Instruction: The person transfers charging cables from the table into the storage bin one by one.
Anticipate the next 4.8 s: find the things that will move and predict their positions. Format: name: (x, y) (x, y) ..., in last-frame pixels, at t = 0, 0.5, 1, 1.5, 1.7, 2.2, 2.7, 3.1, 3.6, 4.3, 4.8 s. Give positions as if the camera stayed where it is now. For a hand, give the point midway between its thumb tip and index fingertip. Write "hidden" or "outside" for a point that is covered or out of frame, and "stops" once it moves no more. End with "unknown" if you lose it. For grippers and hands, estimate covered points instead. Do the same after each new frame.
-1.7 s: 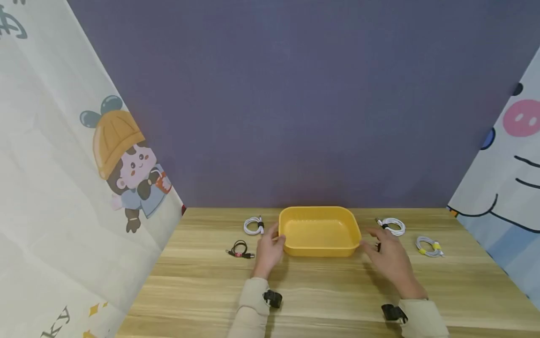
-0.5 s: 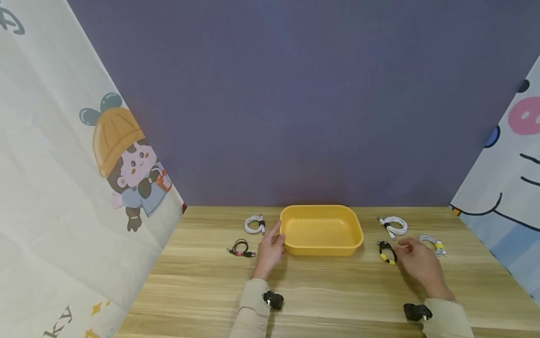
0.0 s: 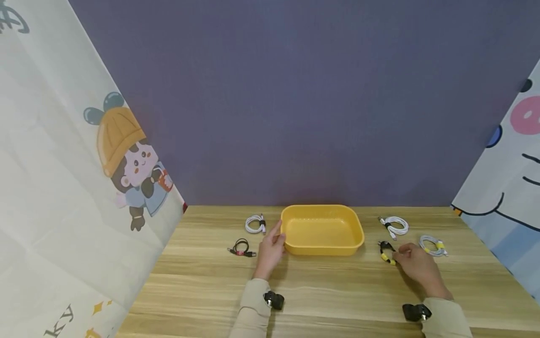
black coiled cable with yellow ties: (387, 253) (387, 253) (386, 253) (385, 254) (386, 255) (387, 255) (388, 254) (386, 251) (385, 249) (384, 245) (381, 240)
right hand: (402, 252) (401, 255) (401, 258) (399, 258) (399, 260) (401, 260) (401, 257) (401, 252) (399, 250) (398, 246) (394, 243)

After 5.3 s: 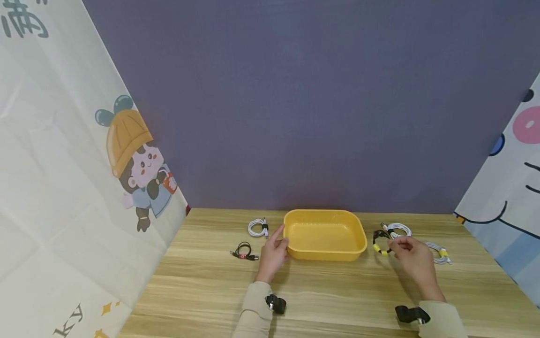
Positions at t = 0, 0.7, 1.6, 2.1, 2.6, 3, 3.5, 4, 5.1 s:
black coiled cable with yellow ties: (382, 242) (376, 241) (367, 239) (365, 240) (364, 240) (363, 239) (361, 238) (356, 234) (346, 239)
right hand: (395, 245) (390, 242) (381, 242) (379, 242) (378, 242) (376, 242) (375, 240) (369, 234) (356, 238)

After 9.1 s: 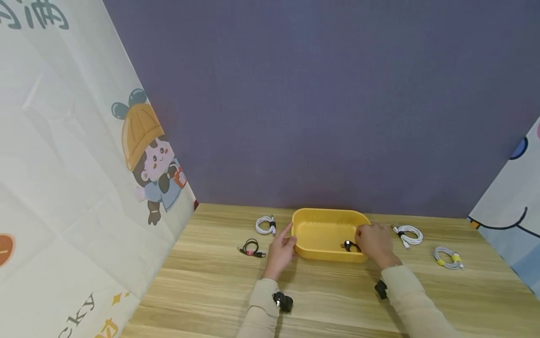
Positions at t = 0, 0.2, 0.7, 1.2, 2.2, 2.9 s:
right hand: (362, 240) (360, 236) (360, 234) (360, 234) (391, 227) (407, 243)

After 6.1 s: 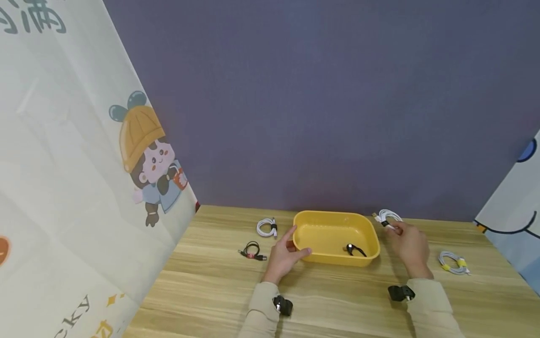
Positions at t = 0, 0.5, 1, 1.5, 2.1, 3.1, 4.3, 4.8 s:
white coiled cable with black tie: (389, 219) (379, 217) (370, 216) (360, 219) (357, 222) (354, 226) (350, 231) (349, 233)
right hand: (394, 228) (384, 227) (375, 227) (365, 230) (360, 234) (358, 236) (355, 240) (354, 242)

